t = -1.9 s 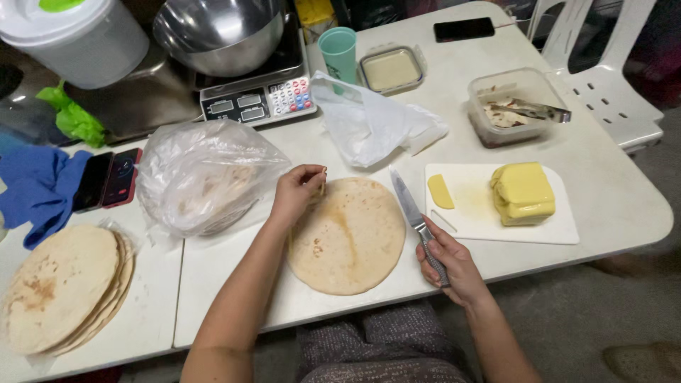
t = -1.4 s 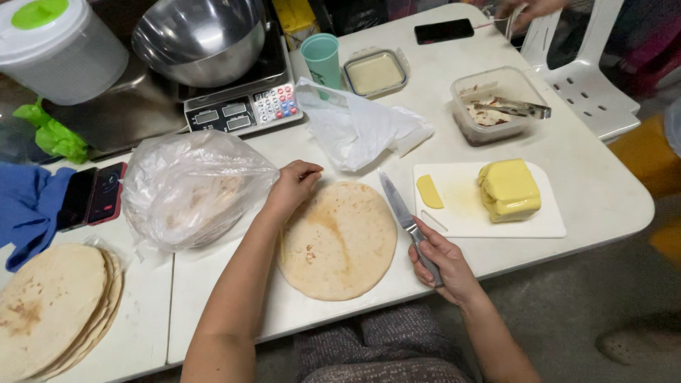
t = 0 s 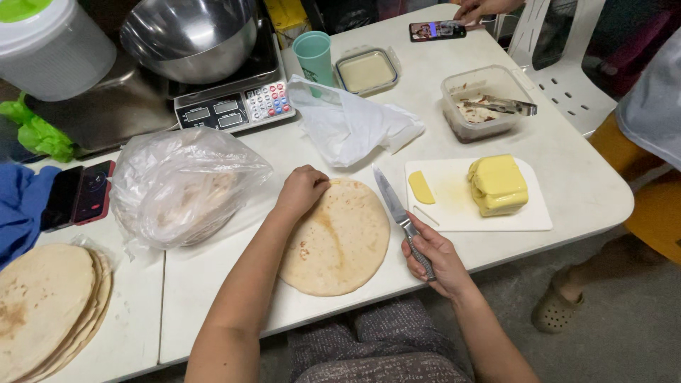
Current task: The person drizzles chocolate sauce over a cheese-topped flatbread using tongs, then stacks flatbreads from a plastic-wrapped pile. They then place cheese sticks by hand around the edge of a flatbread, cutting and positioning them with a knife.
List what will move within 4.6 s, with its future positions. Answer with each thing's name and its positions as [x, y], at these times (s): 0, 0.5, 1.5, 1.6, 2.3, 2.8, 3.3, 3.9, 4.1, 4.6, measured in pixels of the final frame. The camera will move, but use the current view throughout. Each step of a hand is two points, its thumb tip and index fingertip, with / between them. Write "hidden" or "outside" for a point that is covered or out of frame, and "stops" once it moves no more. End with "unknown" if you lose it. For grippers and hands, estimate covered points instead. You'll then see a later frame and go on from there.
steel kitchen knife: [403, 220] [410, 217] [426, 217] [450, 217] [442, 200] [437, 204] [436, 206] [454, 205] [424, 218] [406, 224]
left hand: [330, 183]/[329, 180] [325, 182]/[326, 179] [302, 189]/[303, 183] [327, 198]/[327, 190] [426, 215]/[428, 185] [423, 218]/[426, 190] [423, 219]/[426, 192] [413, 210]/[414, 178] [333, 199]/[336, 192] [291, 209]/[290, 207]
right hand: [416, 239]/[406, 214] [422, 234]/[413, 210] [440, 238]/[433, 214] [456, 240]/[459, 211] [452, 234]/[452, 204] [446, 239]/[447, 210] [445, 240]/[446, 211] [458, 231]/[461, 204] [434, 248]/[434, 219] [418, 251]/[416, 222]

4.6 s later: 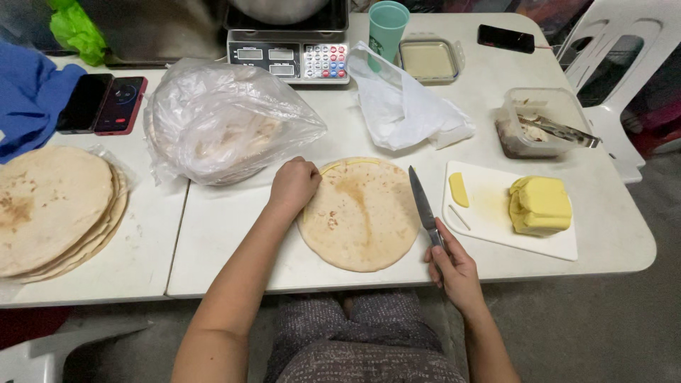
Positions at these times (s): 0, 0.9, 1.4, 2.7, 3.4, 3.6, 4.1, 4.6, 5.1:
steel kitchen knife: [429, 221] [409, 230] [397, 247] [409, 235] [398, 234] [400, 237] [400, 237] [410, 231] [396, 227]
left hand: [318, 177]/[317, 175] [352, 184]/[353, 172] [360, 198]/[367, 200] [305, 234]/[303, 228] [352, 223]/[349, 220] [364, 201]/[374, 188] [366, 200]/[372, 196] [367, 197]/[374, 186] [375, 199]/[378, 190]
right hand: [435, 250]/[438, 222] [421, 259]/[419, 229] [415, 270]/[404, 242] [424, 258]/[415, 230] [415, 259]/[407, 229] [414, 257]/[405, 228] [415, 257]/[404, 229] [413, 260]/[416, 230] [406, 264]/[406, 233]

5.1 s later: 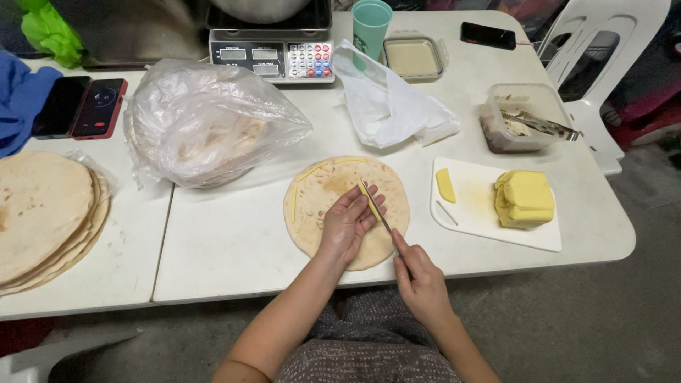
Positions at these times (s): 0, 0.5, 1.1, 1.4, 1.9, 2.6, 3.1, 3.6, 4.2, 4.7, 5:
steel kitchen knife: [385, 224] [387, 223] [387, 217] [398, 228] [398, 225] [423, 214] [425, 215] [383, 261] [375, 274] [384, 266] [400, 247]
thin cheese stick: [370, 202] [374, 203] [378, 200] [368, 204] [333, 207] [319, 249] [318, 257] [311, 250] [310, 254] [305, 246] [305, 246]
thin cheese stick: hidden hidden hidden hidden [350, 205] hidden hidden hidden hidden hidden [284, 229]
left hand: [363, 197]/[366, 188] [367, 197]/[371, 187] [369, 197]/[372, 184] [361, 194]/[370, 186] [347, 194]/[350, 190] [322, 246]/[329, 240] [319, 253]/[331, 247] [300, 249]/[302, 238] [300, 244]/[311, 238] [302, 240]/[309, 229] [298, 205]/[306, 206]
right hand: [396, 260]/[395, 229] [398, 259]/[396, 229] [404, 257]/[395, 228] [409, 253]/[406, 225] [415, 245]/[404, 218] [434, 231]/[427, 206] [436, 232]/[428, 207] [402, 279]/[391, 253] [397, 295]/[381, 270] [407, 289]/[394, 265] [415, 272]/[406, 245]

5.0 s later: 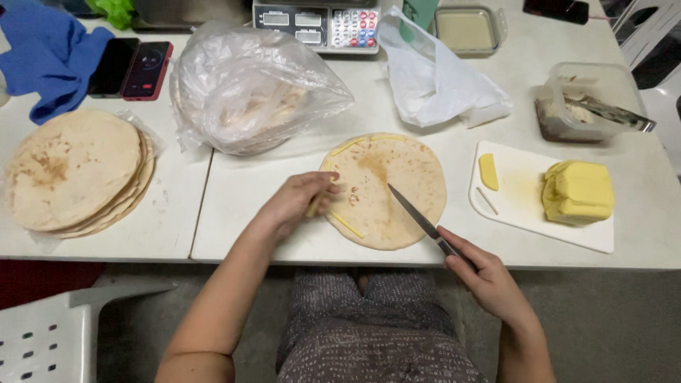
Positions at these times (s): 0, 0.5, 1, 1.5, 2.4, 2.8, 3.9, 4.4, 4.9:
steel kitchen knife: [432, 232] [432, 211] [414, 207] [413, 206] [413, 195] [439, 197] [449, 197] [449, 197] [434, 219]
thin cheese stick: [316, 202] [390, 179] [394, 177] [398, 175] [399, 173] [391, 176] [394, 236] hidden hidden
left hand: [332, 179]/[339, 181] [386, 172]/[392, 158] [389, 171]/[392, 158] [391, 168]/[396, 157] [392, 170]/[398, 157] [389, 176]/[396, 172] [387, 237]/[388, 234] [397, 238]/[387, 234] [405, 180]/[417, 170]
right hand: [446, 259]/[439, 231] [434, 240]/[440, 208] [421, 242]/[424, 210] [419, 240]/[422, 208] [424, 234]/[420, 205] [441, 230]/[447, 201] [451, 226]/[457, 198] [451, 225]/[457, 197] [453, 247]/[440, 217]

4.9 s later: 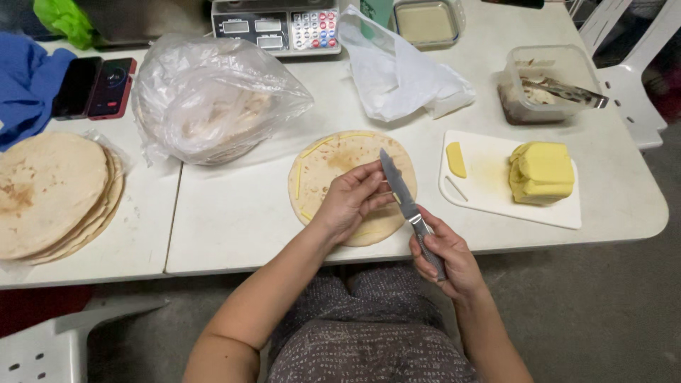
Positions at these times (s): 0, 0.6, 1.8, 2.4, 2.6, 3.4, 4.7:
steel kitchen knife: [410, 212] [412, 212] [440, 208] [426, 206] [414, 201] [437, 198] [464, 181]
left hand: [377, 175]/[389, 165] [383, 173]/[391, 174] [400, 209]/[396, 200] [406, 192]/[397, 188] [406, 191]/[401, 196] [343, 174]/[342, 172] [446, 181]/[451, 163]
right hand: [430, 237]/[417, 208] [431, 236]/[418, 208] [452, 232]/[447, 204] [436, 233]/[434, 204] [422, 234]/[423, 203] [442, 223]/[444, 196] [464, 216]/[472, 191]

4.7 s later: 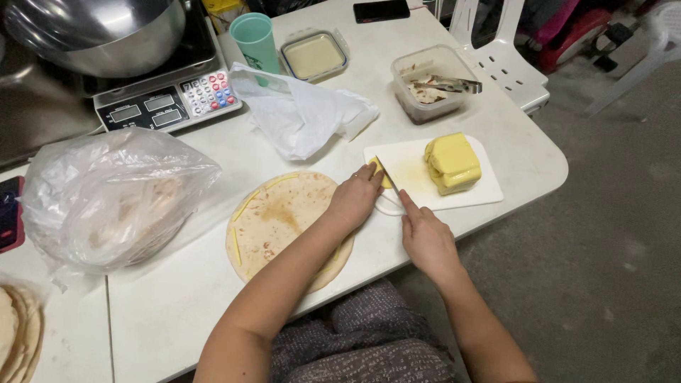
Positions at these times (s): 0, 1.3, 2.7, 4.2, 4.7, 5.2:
steel kitchen knife: [394, 186] [380, 201] [318, 228] [363, 216] [372, 204] [374, 203]
thin cheese stick: hidden hidden [298, 210] [326, 204] stops
left hand: [381, 190]/[380, 172] [337, 167]/[342, 154] [289, 206]/[293, 192] [319, 190]/[321, 190] [331, 192]/[327, 195] [330, 193]/[327, 196]
right hand: [405, 218]/[404, 192] [393, 223]/[386, 194] [342, 256]/[328, 228] [381, 233]/[366, 209] [387, 224]/[376, 199] [388, 222]/[377, 198]

